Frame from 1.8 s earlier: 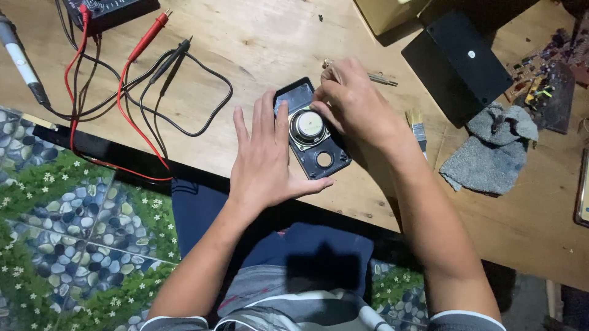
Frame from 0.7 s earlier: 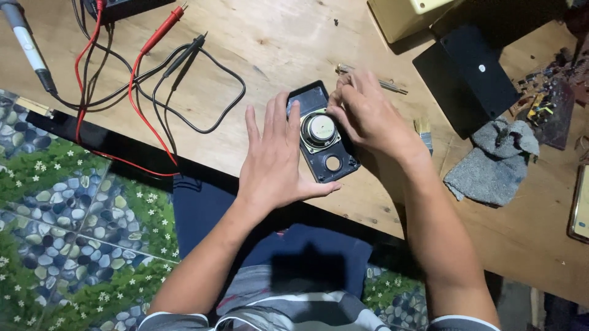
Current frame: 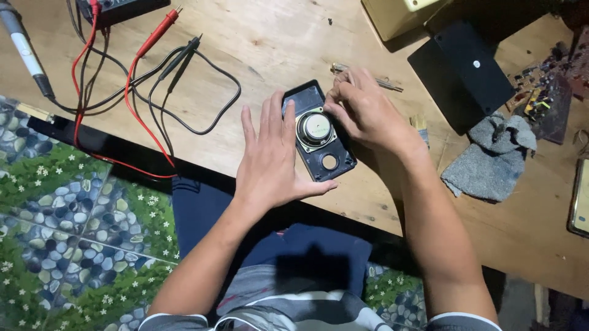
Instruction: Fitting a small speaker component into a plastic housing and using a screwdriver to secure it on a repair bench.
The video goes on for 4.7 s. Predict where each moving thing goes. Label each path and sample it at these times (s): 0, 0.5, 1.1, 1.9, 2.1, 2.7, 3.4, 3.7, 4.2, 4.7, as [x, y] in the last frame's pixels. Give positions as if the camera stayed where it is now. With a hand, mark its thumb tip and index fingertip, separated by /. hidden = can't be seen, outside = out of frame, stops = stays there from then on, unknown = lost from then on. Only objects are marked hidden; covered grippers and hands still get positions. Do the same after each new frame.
left hand: [333, 184]/[286, 101] [331, 186]/[287, 102] [331, 185]/[300, 108] stops

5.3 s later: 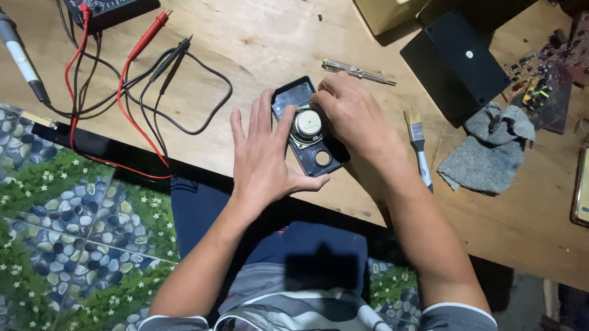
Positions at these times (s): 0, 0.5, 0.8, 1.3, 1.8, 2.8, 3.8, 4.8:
clear-handled tester screwdriver: [358, 73] [358, 73] [358, 73] [358, 73] [358, 73] [358, 69] [355, 58] [353, 57]
left hand: [323, 180]/[292, 106] [324, 181]/[291, 107] [325, 182]/[290, 106] [326, 177]/[290, 103] [326, 178]/[292, 101] [326, 176]/[292, 103] [324, 181]/[304, 93] [325, 180]/[302, 104]
right hand: [320, 106]/[316, 98] [318, 107]/[321, 103] [318, 109]/[320, 103] [321, 106]/[320, 103] [322, 104]/[319, 99] [352, 81]/[359, 50] [355, 59]/[389, 11] [351, 58]/[389, 16]

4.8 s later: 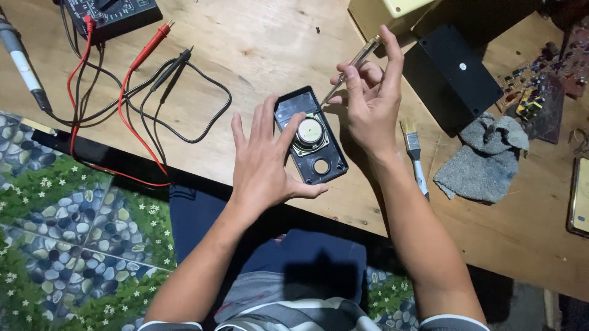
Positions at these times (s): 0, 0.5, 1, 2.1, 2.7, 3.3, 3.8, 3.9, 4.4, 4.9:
clear-handled tester screwdriver: [351, 70] [350, 73] [351, 72] [350, 72] [348, 74] [345, 81] [370, 69] [368, 71] [363, 93] [367, 80]
small black screw: [319, 109] [319, 109] [319, 109] [319, 109] [319, 109] [325, 125] [337, 113] [332, 109] stops
right hand: [348, 70]/[385, 31] [351, 71]/[385, 32] [353, 72]/[387, 33] [350, 74]/[385, 34] [347, 76]/[379, 35] [343, 83]/[368, 39] [372, 67]/[405, 31] [371, 68]/[404, 36] [365, 80]/[387, 62] [332, 108]/[335, 104]

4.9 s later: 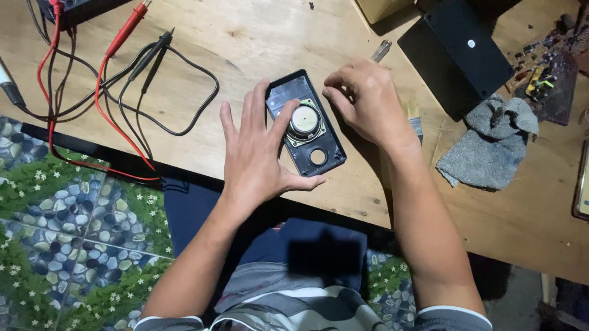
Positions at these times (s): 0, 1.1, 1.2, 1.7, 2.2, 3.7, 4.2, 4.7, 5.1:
small black screw: [325, 92] [304, 98] [303, 98] [303, 95] [303, 95] [309, 99] [312, 99] [309, 96] [309, 95]
right hand: [329, 90]/[332, 86] [311, 100]/[308, 96] [312, 99]/[307, 96] [310, 98]/[308, 97] [311, 100]/[307, 99] [318, 104]/[316, 101] [321, 97]/[317, 96] [311, 98]/[307, 99] [315, 101]/[307, 101]

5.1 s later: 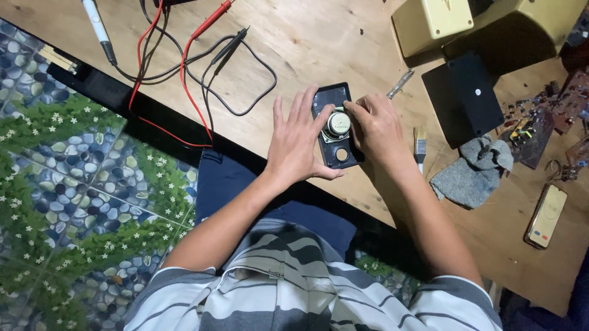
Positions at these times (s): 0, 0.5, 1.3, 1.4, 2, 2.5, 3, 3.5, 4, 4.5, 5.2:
clear-handled tester screwdriver: [395, 89] [395, 89] [385, 82] [380, 82] [418, 95] [417, 96] [407, 98] [393, 99] [391, 99] stops
right hand: [351, 111]/[345, 109] [378, 108]/[388, 89] [379, 100]/[400, 74] [383, 105]/[406, 75] [391, 98]/[394, 91] [406, 93]/[437, 67] [392, 94]/[464, 69] [380, 100]/[441, 65] [376, 101]/[434, 67] [374, 99]/[431, 66] [368, 97]/[432, 70]

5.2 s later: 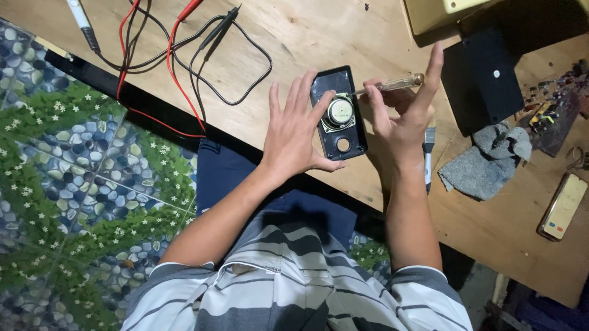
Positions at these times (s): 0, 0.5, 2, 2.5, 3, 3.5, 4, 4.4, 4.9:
clear-handled tester screwdriver: [388, 86] [377, 83] [363, 83] [367, 84] [369, 79] [365, 83] [365, 83] [363, 83] [440, 95]
right hand: [370, 84]/[439, 52] [383, 76]/[395, 55] [372, 77]/[382, 66] [371, 73]/[390, 67] [378, 84]/[375, 62] [369, 72]/[388, 67] [376, 84]/[376, 68] [363, 79]/[373, 62] [458, 76]/[478, 62]

